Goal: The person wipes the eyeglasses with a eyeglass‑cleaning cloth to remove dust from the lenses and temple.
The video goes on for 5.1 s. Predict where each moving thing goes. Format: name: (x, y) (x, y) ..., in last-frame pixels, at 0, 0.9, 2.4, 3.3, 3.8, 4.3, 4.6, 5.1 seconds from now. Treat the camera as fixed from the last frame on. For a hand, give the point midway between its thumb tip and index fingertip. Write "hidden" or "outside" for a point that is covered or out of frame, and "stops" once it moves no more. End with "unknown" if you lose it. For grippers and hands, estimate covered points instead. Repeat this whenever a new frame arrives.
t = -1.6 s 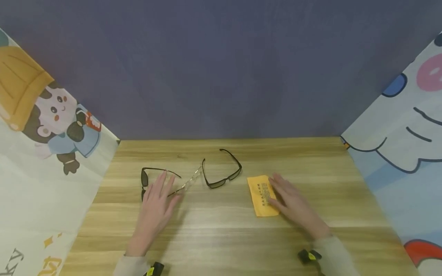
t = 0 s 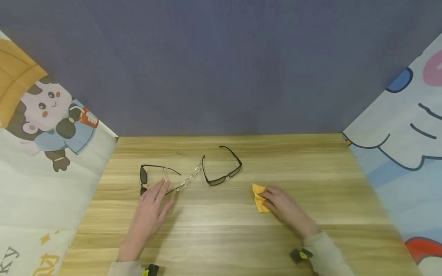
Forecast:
black sunglasses with dark lenses: (144, 185) (144, 185) (134, 188) (136, 174) (170, 166) (201, 163) (215, 157) (234, 150)
yellow cleaning cloth: (261, 198) (261, 191) (260, 194) (262, 184) (257, 183) (251, 178) (252, 164) (246, 155)
left hand: (170, 194) (162, 202) (146, 201) (149, 188) (172, 183) (194, 181) (206, 173) (216, 164)
right hand: (263, 200) (266, 195) (265, 197) (266, 187) (262, 186) (256, 180) (257, 168) (251, 159)

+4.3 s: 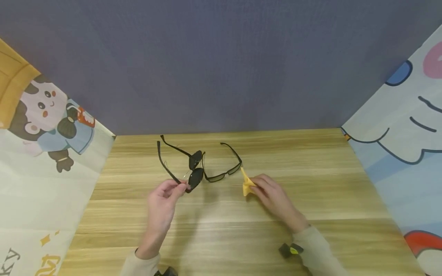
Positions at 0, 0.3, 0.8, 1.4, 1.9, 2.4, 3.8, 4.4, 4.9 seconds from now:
black sunglasses with dark lenses: (194, 169) (209, 164) (228, 157) (237, 156) (237, 157) (239, 158) (242, 156) stops
yellow cleaning cloth: (247, 184) (247, 171) (241, 162) (238, 162) (239, 162) (241, 160) (239, 167) (246, 161) (241, 163)
left hand: (187, 187) (199, 180) (209, 171) (217, 170) (216, 171) (218, 171) (219, 173) stops
right hand: (252, 187) (252, 175) (246, 167) (236, 173) (237, 171) (240, 169) (237, 177) (244, 171) (240, 172)

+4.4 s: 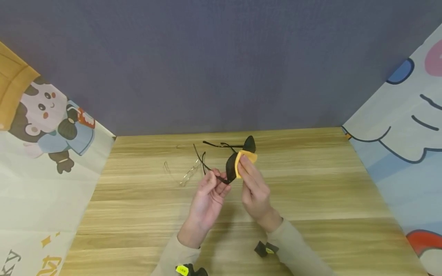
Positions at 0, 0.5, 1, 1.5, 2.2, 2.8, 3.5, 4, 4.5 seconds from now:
black sunglasses with dark lenses: (240, 155) (240, 156) (240, 157) (240, 156) (239, 157) (239, 160) (245, 168) (241, 167) (245, 168)
yellow cleaning cloth: (244, 162) (239, 163) (240, 170) (241, 162) (237, 171) (257, 156) (260, 148) (253, 162) (262, 150)
left hand: (217, 173) (220, 175) (218, 175) (220, 176) (214, 175) (214, 177) (221, 182) (214, 180) (218, 183)
right hand: (243, 171) (239, 173) (239, 179) (241, 171) (237, 181) (257, 165) (261, 157) (254, 170) (263, 159)

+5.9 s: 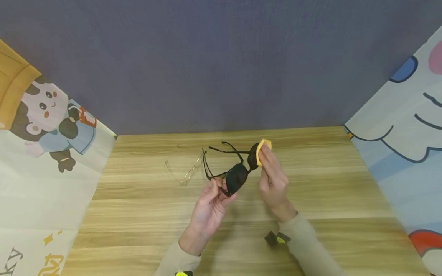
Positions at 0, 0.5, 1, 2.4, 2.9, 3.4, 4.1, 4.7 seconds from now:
black sunglasses with dark lenses: (246, 168) (247, 168) (247, 168) (247, 169) (243, 175) (239, 169) (240, 161) (238, 163)
yellow cleaning cloth: (263, 150) (260, 152) (259, 162) (256, 164) (246, 172) (237, 179) (236, 174) (240, 179)
left hand: (219, 184) (222, 183) (221, 183) (223, 184) (228, 188) (231, 190) stops
right hand: (265, 159) (259, 161) (258, 169) (258, 173) (251, 179) (242, 187) (237, 184) (241, 188)

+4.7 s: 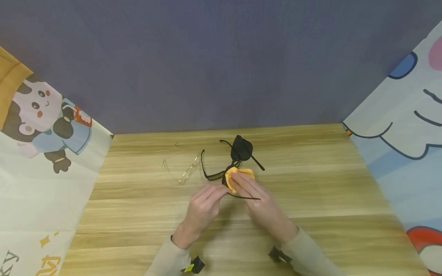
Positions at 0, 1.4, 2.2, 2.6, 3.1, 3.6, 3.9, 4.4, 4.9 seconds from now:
black sunglasses with dark lenses: (236, 163) (236, 163) (237, 163) (237, 164) (227, 165) (229, 166) (234, 168) stops
yellow cleaning cloth: (238, 178) (233, 177) (236, 177) (233, 178) (237, 180) (254, 160) (251, 155) (243, 161) (248, 161)
left hand: (229, 191) (225, 191) (228, 193) (223, 190) (216, 190) (220, 192) (226, 195) stops
right hand: (240, 188) (235, 186) (239, 185) (232, 190) (239, 190) (255, 167) (252, 163) (246, 171) (253, 170)

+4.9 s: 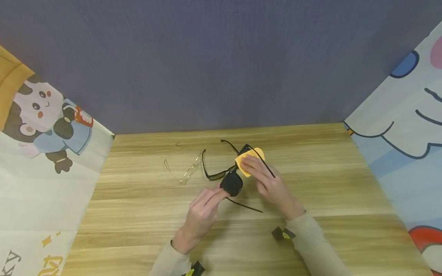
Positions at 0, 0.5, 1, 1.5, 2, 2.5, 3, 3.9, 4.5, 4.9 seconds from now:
yellow cleaning cloth: (249, 161) (248, 160) (250, 160) (253, 157) (248, 161) (253, 160) (248, 169) (241, 179) (241, 190) (235, 194)
right hand: (254, 169) (253, 169) (253, 167) (257, 168) (254, 170) (257, 169) (251, 176) (248, 184) (243, 188) (238, 192)

